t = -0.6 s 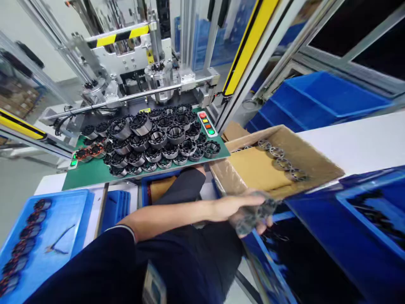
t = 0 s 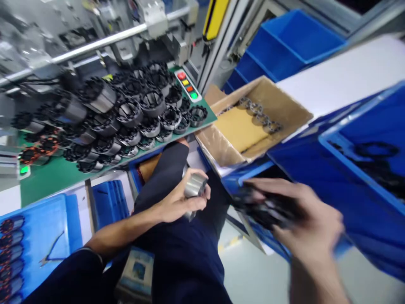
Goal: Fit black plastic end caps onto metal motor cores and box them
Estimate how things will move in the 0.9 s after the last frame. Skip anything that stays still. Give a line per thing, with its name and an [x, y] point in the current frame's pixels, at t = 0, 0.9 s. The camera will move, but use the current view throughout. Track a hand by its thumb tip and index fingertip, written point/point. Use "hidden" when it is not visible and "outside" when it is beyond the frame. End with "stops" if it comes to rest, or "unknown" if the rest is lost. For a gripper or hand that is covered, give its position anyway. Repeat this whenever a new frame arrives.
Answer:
black plastic end caps: [269, 209] [215, 213]
left hand: [204, 203]/[205, 179] [202, 213]/[200, 179]
right hand: [238, 195]/[242, 192] [192, 215]/[205, 184]

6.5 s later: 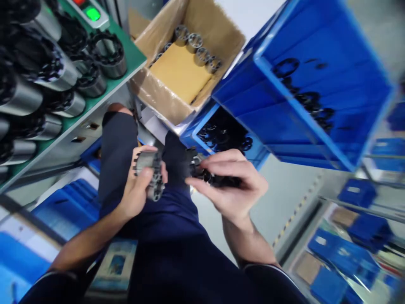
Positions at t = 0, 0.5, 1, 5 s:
pair of metal motor cores: [151, 172] [115, 177] [109, 178] [145, 192]
black plastic end caps: [215, 174] [126, 181] [122, 184] [151, 184]
left hand: [149, 165]/[150, 154] [123, 165]/[140, 147] [128, 177]/[138, 150] [126, 124]/[135, 137]
right hand: [182, 179]/[203, 168] [143, 188]/[142, 164] [146, 193]/[142, 178] unknown

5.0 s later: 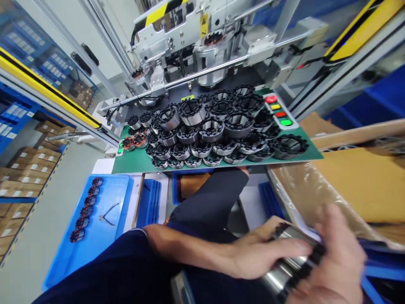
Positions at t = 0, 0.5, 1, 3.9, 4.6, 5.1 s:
pair of metal motor cores: [288, 266] [400, 187] hidden [374, 200] stops
pair of metal motor cores: hidden outside outside hidden [280, 238] [284, 242]
black plastic end caps: [305, 269] outside hidden [376, 199] stops
black plastic end caps: hidden hidden hidden outside [335, 283] [344, 294]
left hand: [297, 199]/[274, 205] outside unknown

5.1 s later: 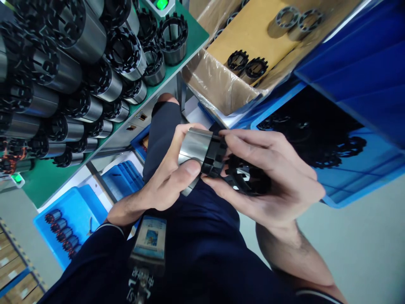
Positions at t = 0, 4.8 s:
pair of metal motor cores: [194, 155] [193, 172]
left hand: [191, 159]/[207, 131] [188, 153]/[199, 167]
right hand: [190, 177]/[211, 131] [284, 123]/[296, 129]

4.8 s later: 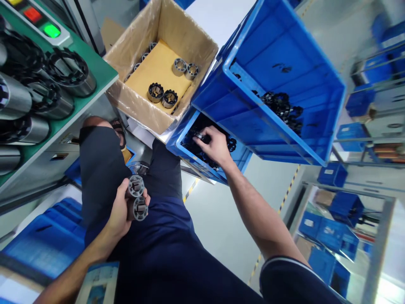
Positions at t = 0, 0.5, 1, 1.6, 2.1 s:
pair of metal motor cores: [138, 198] [125, 188] [109, 190] [102, 196] [105, 199]
black plastic end caps: hidden [111, 183] [93, 184] [85, 196] [89, 198]
black plastic end caps: [201, 138] [148, 178] [136, 189] [134, 196] [134, 199]
left hand: [130, 179]/[143, 191] [131, 184]/[137, 165] [99, 186]/[116, 163] [125, 208]/[111, 177] [111, 202]/[118, 179]
right hand: [194, 138]/[202, 141] [128, 194]/[137, 182] [121, 209]/[124, 186] [119, 218]/[107, 192] [123, 213]/[113, 192]

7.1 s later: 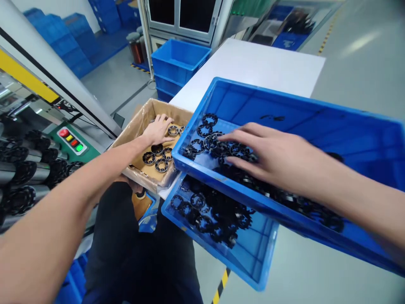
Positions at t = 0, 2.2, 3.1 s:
pair of metal motor cores: [176, 131] [74, 300] [60, 292]
black plastic end caps: [227, 150] [66, 297] [56, 301]
left hand: [171, 139]/[171, 124] outside/[112, 258] [40, 287]/[87, 239]
right hand: [224, 160]/[215, 142] [60, 290]/[53, 280] outside/[44, 274]

